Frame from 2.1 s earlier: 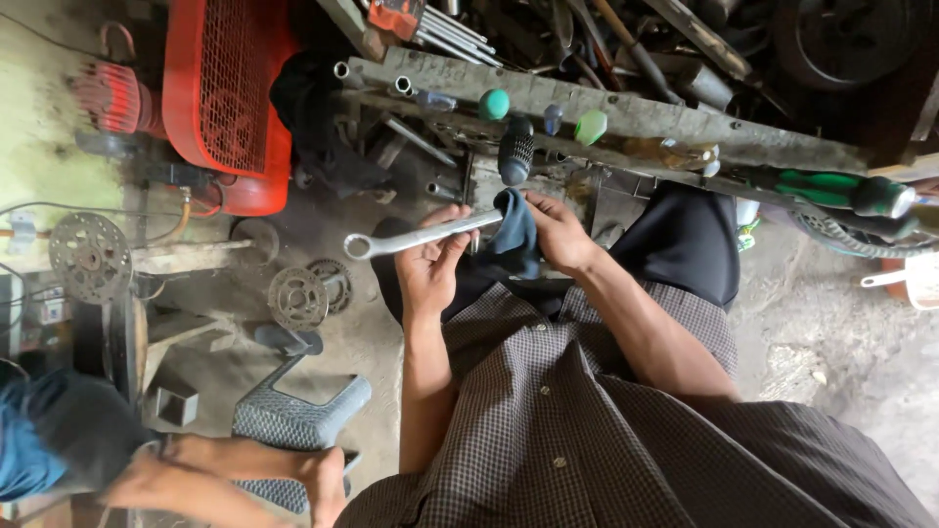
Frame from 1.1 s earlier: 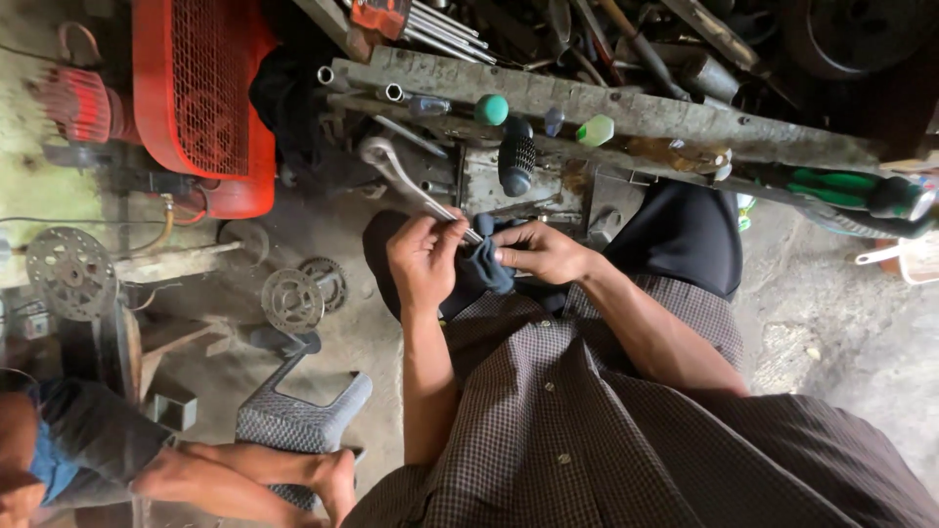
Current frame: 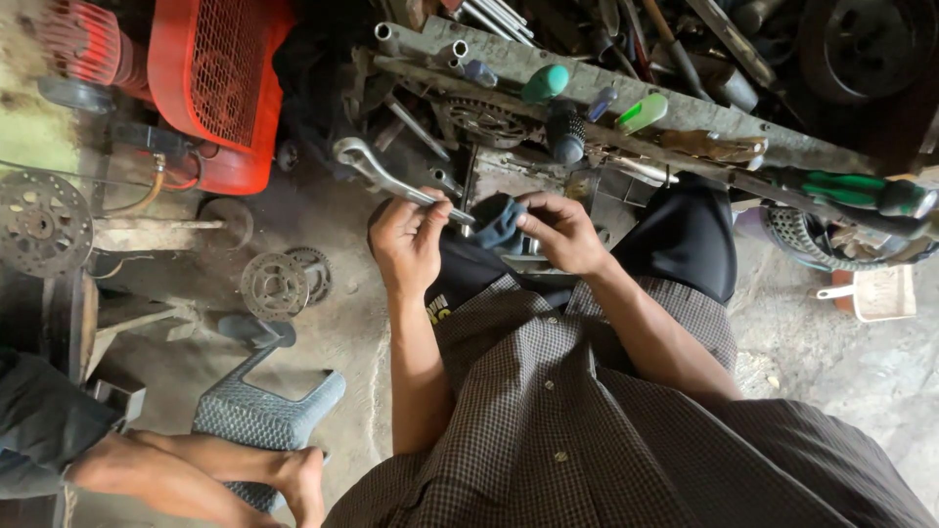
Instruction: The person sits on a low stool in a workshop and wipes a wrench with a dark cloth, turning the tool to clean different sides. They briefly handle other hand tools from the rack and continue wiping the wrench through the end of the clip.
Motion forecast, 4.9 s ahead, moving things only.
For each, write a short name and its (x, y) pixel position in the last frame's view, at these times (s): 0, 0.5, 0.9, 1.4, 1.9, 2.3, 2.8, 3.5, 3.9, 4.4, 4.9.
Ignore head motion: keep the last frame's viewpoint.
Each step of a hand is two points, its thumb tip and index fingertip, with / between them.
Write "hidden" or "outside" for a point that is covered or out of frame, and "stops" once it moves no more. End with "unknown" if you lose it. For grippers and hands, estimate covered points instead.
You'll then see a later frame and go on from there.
silver ring wrench: (415, 195) (478, 181) (495, 173) (500, 174) (567, 165) (599, 169) (571, 145) (551, 227) (529, 226) (543, 217) (547, 217)
dark blue cloth: (496, 220) (502, 260) (503, 261) (497, 272) (507, 228) (508, 224) (530, 245) (537, 223) (546, 206) (564, 191) (568, 187)
left hand: (441, 204)/(435, 192) (496, 208)/(488, 195) (515, 205)/(499, 197) (515, 216)/(513, 194) (499, 257)/(485, 247) (474, 251)/(466, 247) (504, 254)/(517, 277) (521, 269)/(522, 293) (494, 256)/(492, 254) (506, 253)/(504, 262) (510, 266)/(511, 289)
right hand: (522, 221)/(514, 212) (509, 247)/(501, 235) (506, 242)/(500, 232) (511, 248)/(497, 239) (519, 231)/(517, 223) (536, 225)/(529, 216) (528, 234)/(521, 230) (561, 208)/(545, 213) (591, 177)/(566, 181) (605, 161)/(602, 151) (603, 170)/(597, 164)

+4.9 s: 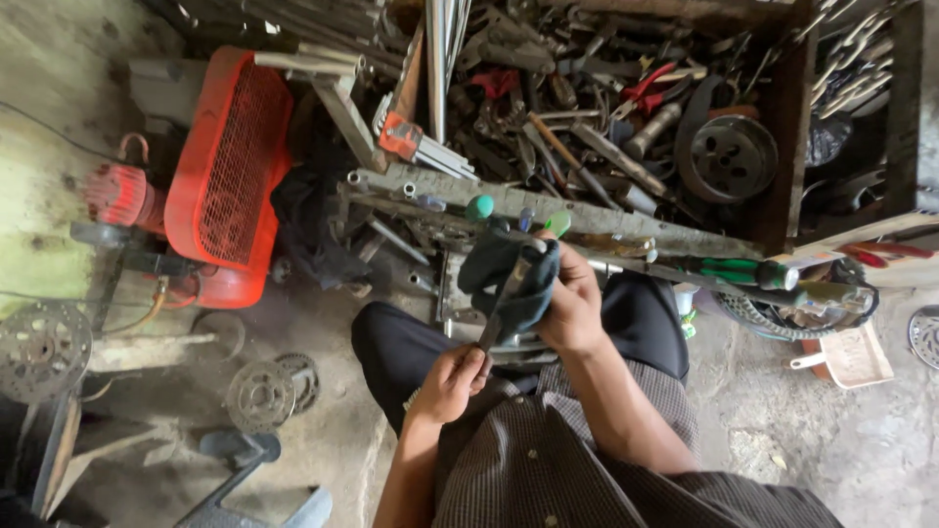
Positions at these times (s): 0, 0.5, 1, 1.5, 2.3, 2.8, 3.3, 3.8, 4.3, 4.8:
silver ring wrench: (502, 305) (506, 321) (506, 327) (443, 339) (487, 339) (428, 336) (492, 336) (506, 368) (510, 340) (509, 335)
dark blue cloth: (509, 279) (523, 280) (552, 303) (547, 333) (533, 322) (570, 285) (514, 295) (492, 322) (506, 296) (487, 320)
left hand: (478, 351)/(482, 373) (479, 373)/(480, 402) (461, 354)/(463, 362) (392, 341)/(377, 329) (443, 360)/(439, 358) (403, 364)/(406, 364) (462, 371)/(465, 381) (491, 411)/(492, 440) (493, 379)/(500, 404) (494, 385)/(500, 422)
right hand: (536, 264)/(531, 259) (543, 285)/(533, 280) (585, 291)/(564, 274) (540, 332)/(535, 325) (568, 282)/(555, 299) (607, 275)/(591, 272) (553, 286)/(536, 269) (544, 304)/(531, 302) (550, 293)/(537, 280) (528, 313)/(506, 294)

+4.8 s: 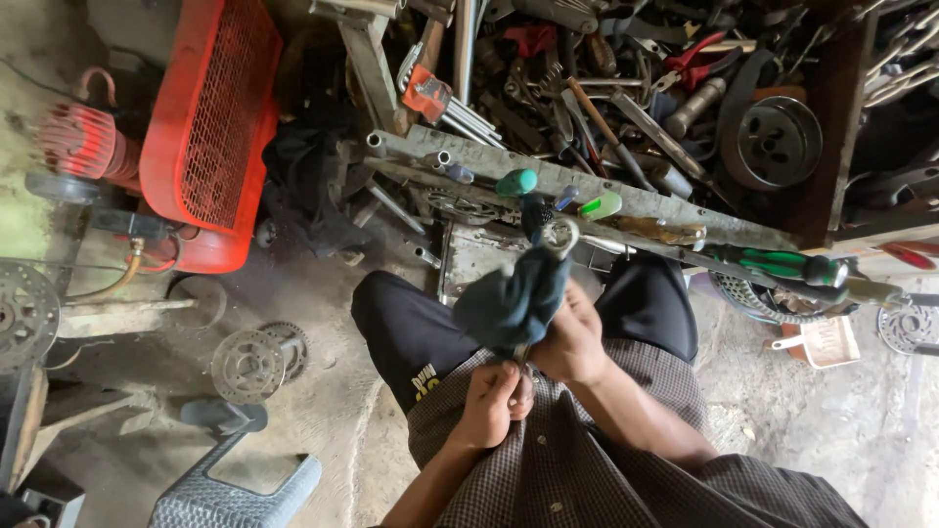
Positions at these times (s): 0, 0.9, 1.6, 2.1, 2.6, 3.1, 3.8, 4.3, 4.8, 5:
silver ring wrench: (533, 315) (526, 341) (488, 313) (490, 305) (510, 325) (504, 323) (511, 315) (494, 328) (512, 321) (527, 322)
dark blue cloth: (514, 301) (545, 285) (538, 255) (529, 259) (532, 282) (523, 279) (522, 268) (518, 292) (565, 339) (539, 273)
left hand: (512, 365)/(515, 402) (496, 372)/(493, 416) (457, 348)/(446, 370) (458, 349)/(445, 373) (472, 361)/(465, 399) (467, 360)/(465, 398) (480, 357)/(484, 387) (457, 374)/(448, 416) (464, 361)/(450, 391) (489, 372)/(487, 415)
right hand: (560, 295)/(534, 273) (579, 253)/(542, 258) (593, 218)/(556, 235) (558, 264)/(543, 240) (575, 266)/(539, 253) (562, 251)/(532, 260) (556, 258)/(536, 237) (539, 282)/(532, 278) (572, 302)/(561, 289) (572, 272)/(565, 267)

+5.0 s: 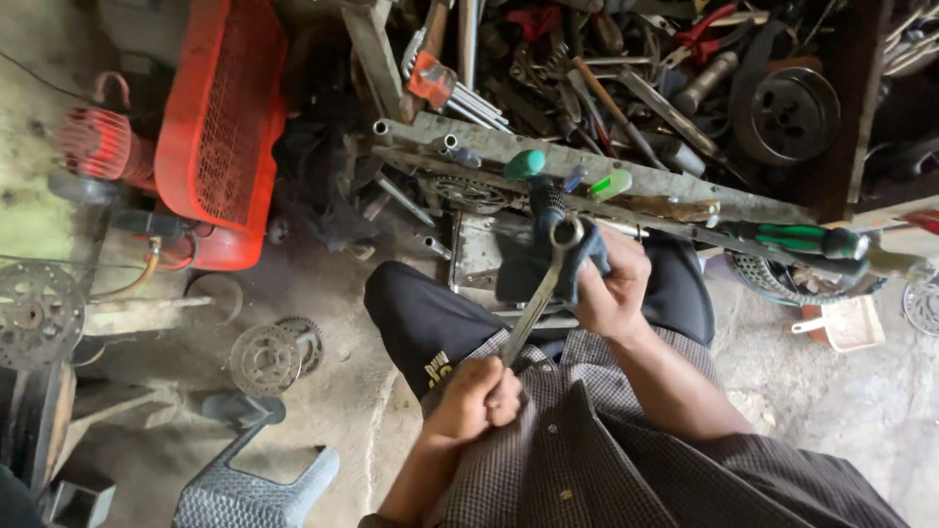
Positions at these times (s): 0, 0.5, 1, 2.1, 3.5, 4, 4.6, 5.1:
silver ring wrench: (531, 311) (512, 306) (496, 258) (535, 211) (514, 205) (527, 221) (519, 239) (529, 247)
dark blue cloth: (543, 261) (505, 274) (485, 230) (511, 177) (502, 232) (550, 158) (555, 178) (550, 181)
left hand: (493, 361)/(491, 405) (484, 342)/(482, 386) (487, 327)/(513, 332) (509, 256)/(524, 301) (492, 279)/(521, 325) (476, 291)/(488, 336) (478, 308)/(480, 337) (467, 317)/(478, 362)
right hand: (576, 260)/(569, 256) (538, 241)/(522, 258) (525, 187)/(497, 204) (545, 137)/(520, 157) (526, 174)/(509, 201) (594, 107)/(563, 120) (603, 103)/(578, 122) (597, 150)/(575, 165)

